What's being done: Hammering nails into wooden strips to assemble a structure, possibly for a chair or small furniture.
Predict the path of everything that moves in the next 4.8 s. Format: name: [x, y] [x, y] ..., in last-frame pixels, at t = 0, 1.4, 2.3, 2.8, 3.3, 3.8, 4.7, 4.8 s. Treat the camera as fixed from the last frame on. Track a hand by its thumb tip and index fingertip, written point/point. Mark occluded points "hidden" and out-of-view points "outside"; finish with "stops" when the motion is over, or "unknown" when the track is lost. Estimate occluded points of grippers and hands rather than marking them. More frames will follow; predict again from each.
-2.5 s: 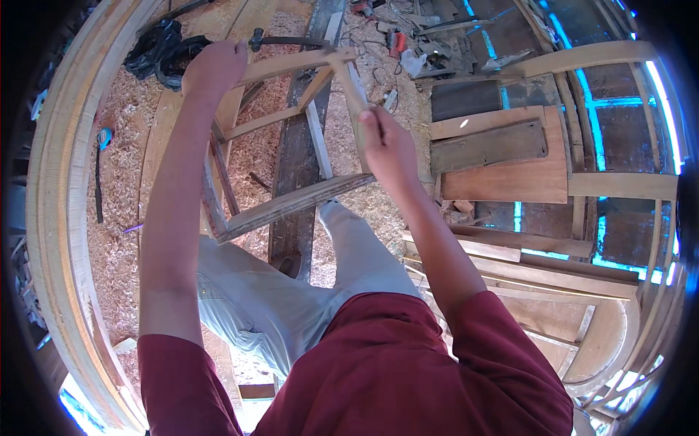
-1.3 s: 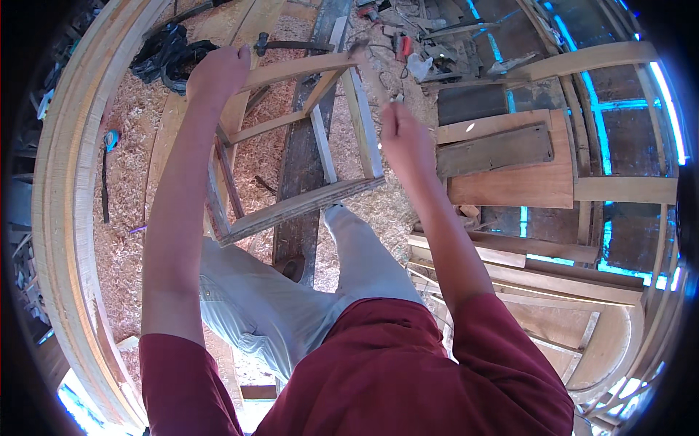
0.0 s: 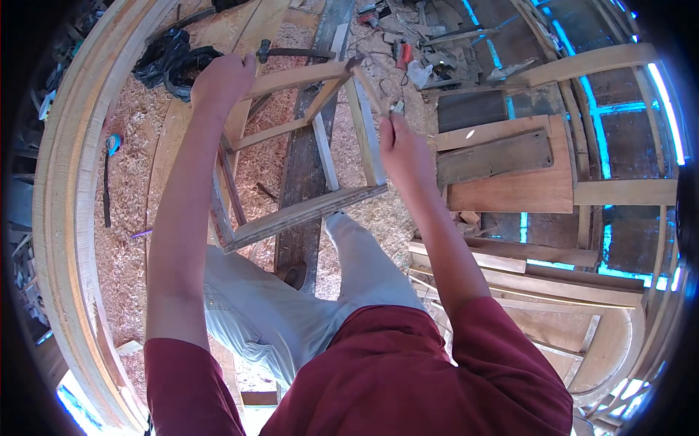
wooden stool: [297, 156] [297, 157] [297, 158] [299, 153] [277, 150] [277, 148] [282, 166] [277, 165]
hammer with light wooden handle: [374, 96] [405, 78] [382, 95] [396, 86] [378, 152] [381, 128] [298, 71] [288, 71]
left hand: [248, 53]/[237, 73] [249, 54]/[235, 73] [250, 56]/[234, 74] [250, 52]/[232, 69] [163, 203]/[174, 192] [168, 171]/[193, 159] [204, 235]/[197, 228] [201, 233]/[199, 225]
right hand: [393, 114]/[396, 121] [406, 109]/[408, 118] [388, 113]/[395, 123] [404, 115]/[398, 123] [380, 161]/[366, 160] [384, 119]/[365, 129] [289, 60]/[278, 74] [276, 61]/[268, 77]

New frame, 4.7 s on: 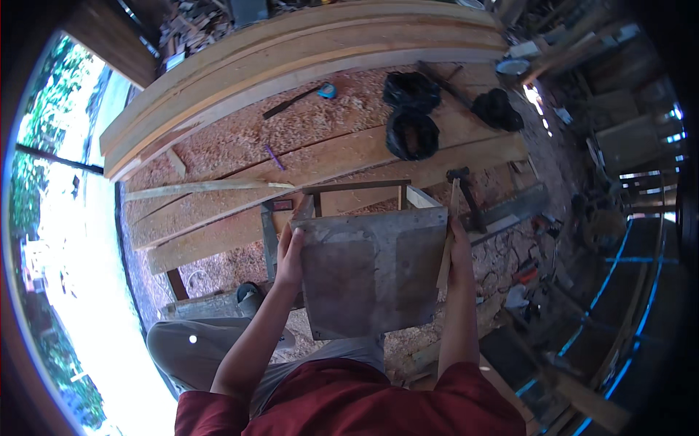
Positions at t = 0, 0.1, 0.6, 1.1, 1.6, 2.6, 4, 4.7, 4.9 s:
wooden stool: [371, 262] [371, 256] [364, 244] [361, 240] [359, 230] [363, 229] [352, 201] [349, 195] [352, 195]
hammer with light wooden handle: [449, 229] [446, 221] [426, 201] [429, 211] [437, 196] [434, 216] [428, 164] [425, 139] [427, 141]
left hand: [298, 229]/[300, 215] [298, 224]/[303, 214] [290, 216]/[298, 211] [306, 256]/[313, 254] [314, 245]/[320, 245] [307, 267]/[317, 264] [283, 200]/[290, 198] [300, 195]/[285, 190] [298, 203]/[286, 192]
right hand: [454, 217]/[440, 214] [449, 207]/[435, 207] [424, 188]/[419, 185] [417, 210]/[422, 211] [422, 193]/[436, 186] [422, 196]/[431, 194] [421, 151]/[407, 152] [409, 133]/[409, 133] [411, 134]/[416, 131]

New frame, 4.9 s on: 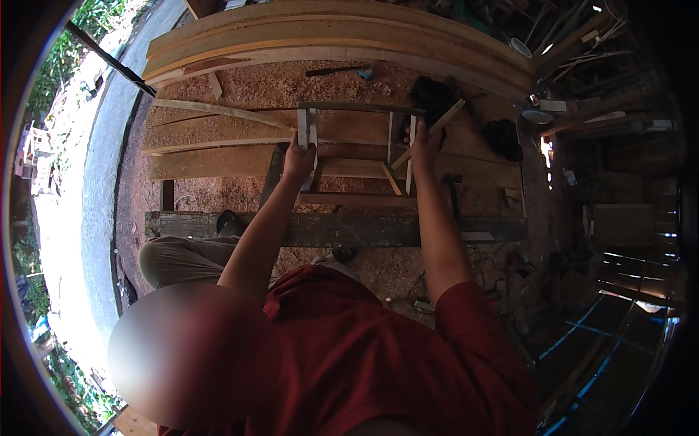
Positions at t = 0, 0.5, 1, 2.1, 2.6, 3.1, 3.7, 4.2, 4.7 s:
wooden stool: [358, 153] [349, 152] [364, 156] [323, 160] [331, 172] [351, 180] [357, 178] [349, 184] [350, 185]
hammer with light wooden handle: [431, 131] [424, 127] [428, 204] [397, 205] [411, 205] [418, 201] [419, 187] [418, 200] [415, 194]
left hand: [312, 145]/[305, 134] [304, 151]/[295, 139] [318, 156]/[313, 162] [275, 177]/[268, 164] [223, 173]/[258, 167] [272, 199]/[289, 197] [301, 214]/[311, 218] [296, 185]/[310, 192] [314, 203]/[307, 180]
right hand: [420, 121]/[425, 122] [412, 120]/[412, 120] [431, 186]/[434, 186] [395, 193]/[381, 191] [396, 199]/[395, 200] [392, 201]/[400, 198] [387, 206]/[404, 196] [390, 218]/[408, 201] [388, 221]/[410, 198]

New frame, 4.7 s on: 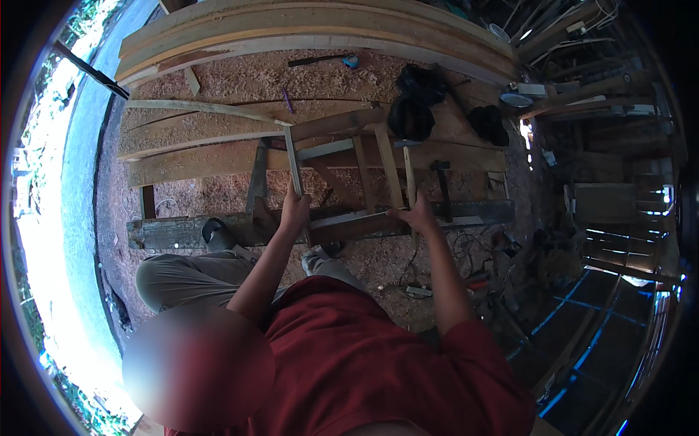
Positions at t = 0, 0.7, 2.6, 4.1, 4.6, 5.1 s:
wooden stool: [344, 178] [346, 176] [353, 172] [358, 172] [349, 177] [348, 175]
hammer with light wooden handle: [411, 183] [436, 185] [432, 241] [455, 259] [379, 234] [360, 212]
flat wooden strip with angled ends: [457, 222] [457, 222] [457, 222] [499, 235] [384, 176] [370, 164]
left hand: [308, 199]/[298, 175] [316, 172]/[288, 147] [365, 122]/[360, 107] [379, 115]/[369, 112] [377, 107]/[388, 108] [379, 120]/[388, 109]
right hand: [386, 213]/[405, 188] [421, 196]/[428, 189] [434, 223]/[437, 232] [469, 247]/[473, 253] [348, 222]/[366, 230] [335, 207]/[352, 216]

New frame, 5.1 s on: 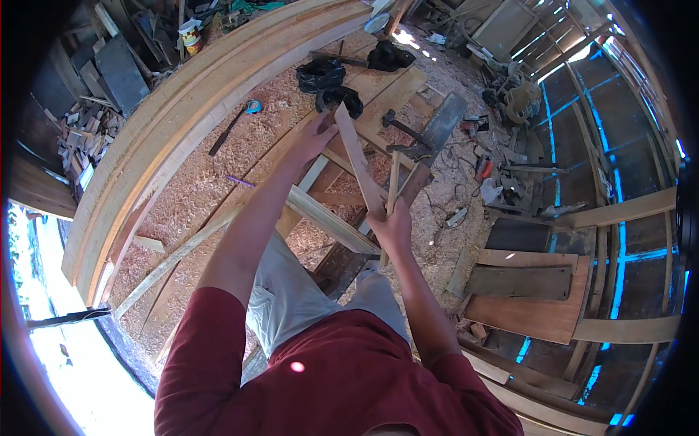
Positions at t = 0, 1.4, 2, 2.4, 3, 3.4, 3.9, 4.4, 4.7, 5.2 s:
hammer with light wooden handle: [391, 198] [413, 224] [416, 230] [416, 230] [416, 233] stops
left hand: [335, 124]/[330, 112] [344, 114]/[335, 103] [340, 114]/[331, 110] [333, 112]/[331, 109] [342, 115]/[333, 102] [338, 112]/[333, 103] stops
right hand: [370, 214]/[388, 208] [382, 238]/[399, 234] [389, 234]/[403, 236] stops

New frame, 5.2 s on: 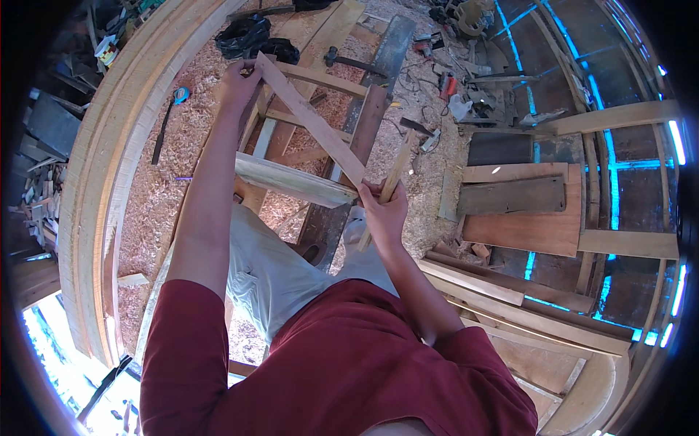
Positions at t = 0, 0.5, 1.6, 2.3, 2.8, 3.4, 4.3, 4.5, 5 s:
hammer with light wooden handle: [392, 181] [391, 181] [382, 178] [384, 194] [389, 184] [391, 180] [390, 173] [388, 163] [391, 168]
left hand: [261, 67]/[253, 63] [262, 68]/[258, 55] [255, 69]/[259, 56] [264, 75]/[260, 62] [264, 68]/[257, 58] [268, 66]/[263, 60] [268, 67]/[260, 66] [266, 67]/[258, 65] [299, 105]/[269, 57]
right hand: [363, 184]/[377, 186] [363, 184]/[378, 185] [353, 190]/[369, 183] [357, 197]/[367, 192] [357, 186]/[374, 183] [361, 187]/[376, 185] [361, 184]/[372, 174] [361, 174]/[372, 171] [361, 173]/[378, 168]

